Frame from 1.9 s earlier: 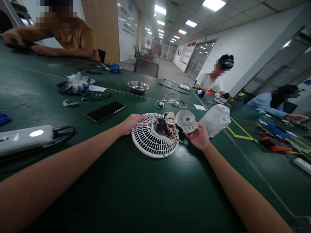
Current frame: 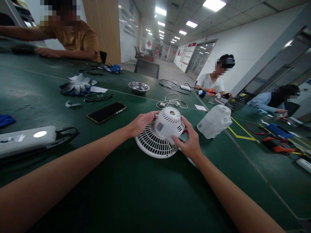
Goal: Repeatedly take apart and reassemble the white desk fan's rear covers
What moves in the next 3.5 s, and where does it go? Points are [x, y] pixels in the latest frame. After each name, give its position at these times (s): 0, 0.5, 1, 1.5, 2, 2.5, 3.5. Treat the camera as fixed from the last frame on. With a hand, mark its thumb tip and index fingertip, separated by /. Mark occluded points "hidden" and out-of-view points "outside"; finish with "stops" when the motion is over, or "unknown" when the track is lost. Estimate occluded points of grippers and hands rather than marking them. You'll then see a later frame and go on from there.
white fan grille with motor: [157, 137] [156, 144] [156, 145] [161, 138] [161, 139] [161, 138] [162, 134]
left hand: [158, 117]/[163, 114] [162, 139]/[164, 127] [162, 138]/[164, 125] [162, 143]/[167, 108] [162, 143]/[169, 115] [162, 143]/[169, 115] [155, 121]/[155, 111]
right hand: [173, 137]/[181, 116] [174, 139]/[180, 117] [170, 141]/[180, 116] [171, 143]/[178, 118] [172, 145]/[176, 118] [172, 144]/[176, 119] [184, 133]/[186, 117]

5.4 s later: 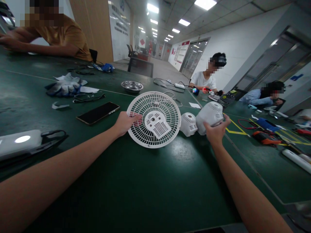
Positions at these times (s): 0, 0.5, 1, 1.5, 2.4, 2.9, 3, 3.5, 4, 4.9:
white fan grille with motor: [155, 120] [155, 120] [155, 120] [154, 120] [155, 119] [155, 120] [155, 120] [163, 118] [152, 133] [152, 134]
white vented motor cover: [188, 124] [188, 124] [195, 124] [200, 124] hidden hidden hidden hidden hidden hidden
white vented motor cover: hidden hidden hidden [222, 107] [186, 116] [183, 117] [182, 118] stops
stack of white motor covers: hidden [222, 106] [208, 111] [213, 115] [208, 118] stops
left hand: [141, 116]/[141, 116] [142, 116]/[141, 116] [142, 116]/[142, 115] [142, 116]/[141, 116] [142, 116]/[142, 115] [142, 116]/[142, 116] [142, 116]/[142, 115] [136, 107]/[142, 112] [142, 114]/[146, 118] [143, 117]/[146, 118]

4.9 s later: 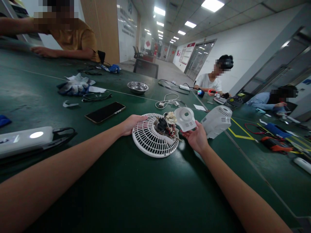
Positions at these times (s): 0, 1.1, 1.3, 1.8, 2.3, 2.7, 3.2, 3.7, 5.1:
white fan grille with motor: [156, 135] [156, 135] [156, 135] [153, 144] [153, 143] [157, 138] [159, 138] [160, 138] [170, 126]
white vented motor cover: [185, 120] [169, 124] [169, 123] [168, 127] [167, 127] [170, 128] [168, 127] [168, 129] [178, 124]
left hand: [148, 118]/[151, 119] [149, 117]/[150, 116] [154, 121]/[154, 109] [160, 139]/[161, 125] [159, 136]/[161, 126] [159, 134]/[166, 115] [164, 144]/[169, 112] [164, 146]/[169, 116] [156, 122]/[155, 122]
right hand: [193, 120]/[188, 121] [172, 136]/[180, 116] [173, 135]/[180, 115] [170, 140]/[176, 119] [170, 139]/[175, 118] [168, 143]/[178, 116] [172, 144]/[176, 118] [170, 145]/[175, 119] [183, 130]/[174, 125]

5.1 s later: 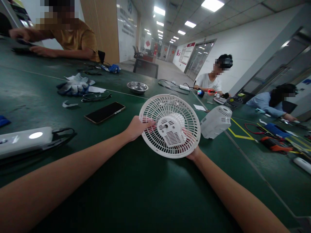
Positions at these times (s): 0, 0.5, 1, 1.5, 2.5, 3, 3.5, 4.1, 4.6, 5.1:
white fan grille with motor: [170, 126] [163, 122] [162, 122] [162, 122] [161, 121] [162, 121] [162, 122] [163, 122] [168, 122] [156, 135]
white vented motor cover: [178, 124] [196, 123] [196, 126] [196, 126] [205, 127] [206, 127] hidden hidden hidden hidden
white vented motor cover: hidden hidden hidden hidden hidden [231, 109] [196, 116] [186, 120] stops
stack of white motor covers: [216, 121] [216, 121] [224, 116] [231, 111] [220, 117] [221, 118] [216, 121] stops
left hand: [156, 123]/[155, 122] [150, 119]/[149, 120] [150, 120]/[149, 119] [150, 120]/[149, 119] [149, 120]/[148, 119] [150, 120]/[149, 119] [150, 120]/[148, 119] [150, 119]/[149, 118] [151, 116]/[152, 115] [148, 118]/[151, 119]
right hand: [183, 130]/[174, 126] [191, 129]/[199, 118] unknown

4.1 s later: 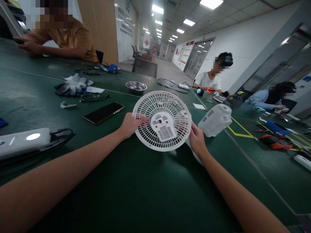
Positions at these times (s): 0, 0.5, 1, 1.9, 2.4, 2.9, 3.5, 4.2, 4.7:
white fan grille with motor: [162, 121] [167, 121] [155, 135] [155, 135] [155, 136] [154, 146] [154, 146] [158, 141] [157, 141]
white vented motor cover: [185, 118] [186, 118] [186, 118] [181, 116] [168, 123] [168, 129] stops
left hand: [149, 119]/[148, 118] [149, 115]/[150, 115] [147, 118]/[150, 119] [147, 117]/[150, 119] [155, 123]/[158, 112] [161, 141]/[161, 127] [161, 140]/[162, 126] [160, 149]/[166, 108] [164, 148]/[168, 112]
right hand: [185, 126]/[181, 122] [182, 128]/[185, 119] [168, 141]/[176, 123] [188, 124]/[190, 115] [171, 134]/[179, 115] [173, 141]/[180, 116] [170, 141]/[178, 114] [172, 146]/[176, 120] [173, 146]/[175, 121]

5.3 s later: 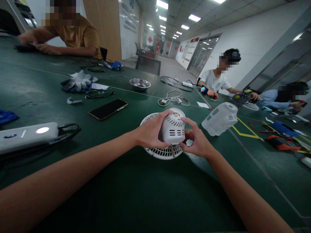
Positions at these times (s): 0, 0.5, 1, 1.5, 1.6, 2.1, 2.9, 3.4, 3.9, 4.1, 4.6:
white fan grille with motor: [161, 138] [160, 137] [162, 137] [163, 134] [163, 133] [173, 121] [166, 119] stops
white vented motor cover: [173, 127] [172, 126] [173, 126] [177, 121] [177, 121] [181, 121] [202, 121] [201, 124] [201, 124] [201, 124] [208, 123]
stack of white motor covers: [220, 119] [220, 119] [220, 119] [220, 119] [220, 119] [220, 119] [220, 119] [220, 119] [232, 109] [238, 104] [229, 110]
left hand: [169, 145]/[174, 111] [168, 145]/[173, 111] [169, 145]/[173, 112] [150, 110]/[151, 112] [149, 109]/[152, 112] [157, 116]/[157, 115] [154, 116]/[152, 117] stops
right hand: [179, 145]/[180, 119] [179, 144]/[179, 119] [175, 147]/[180, 119] [178, 137]/[188, 112] [178, 137]/[189, 113] [187, 126]/[180, 127] [198, 127]/[209, 116] [219, 122]/[239, 114] unknown

